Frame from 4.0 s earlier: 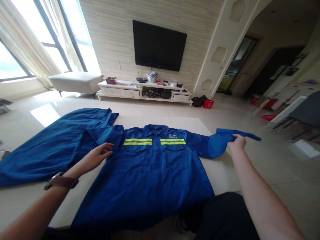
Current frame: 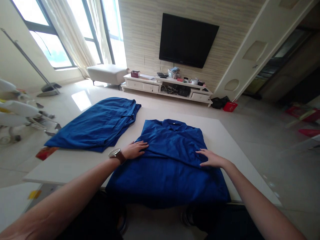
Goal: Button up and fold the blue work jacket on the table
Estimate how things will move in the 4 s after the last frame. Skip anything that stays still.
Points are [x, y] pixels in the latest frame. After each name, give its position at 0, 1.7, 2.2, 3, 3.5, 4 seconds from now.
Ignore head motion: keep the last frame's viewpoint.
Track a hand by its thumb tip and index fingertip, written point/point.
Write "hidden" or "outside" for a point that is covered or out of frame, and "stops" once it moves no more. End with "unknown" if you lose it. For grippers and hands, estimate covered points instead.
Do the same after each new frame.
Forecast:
blue work jacket with reflective stripes: [169, 163] [166, 147] [166, 160] [168, 169] [166, 161] [165, 159]
left hand: [145, 152]/[150, 145] [127, 193]/[140, 162] [111, 189]/[125, 181] [111, 119]/[112, 111] [145, 155]/[147, 146] [146, 153]/[148, 143]
right hand: [200, 164]/[197, 152] [192, 185]/[188, 162] [221, 199]/[204, 186] [237, 140]/[237, 133] [196, 158]/[194, 151] [185, 172]/[180, 160]

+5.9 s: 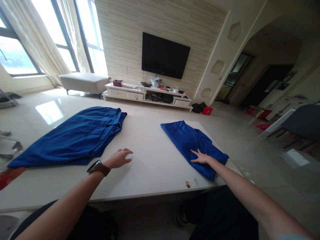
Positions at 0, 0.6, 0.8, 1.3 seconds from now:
blue work jacket with reflective stripes: [194, 147] [200, 146] [200, 145] [202, 139]
right hand: [190, 161]/[192, 150] [198, 171]/[198, 156] [197, 168]/[197, 155] [198, 153]/[199, 146]

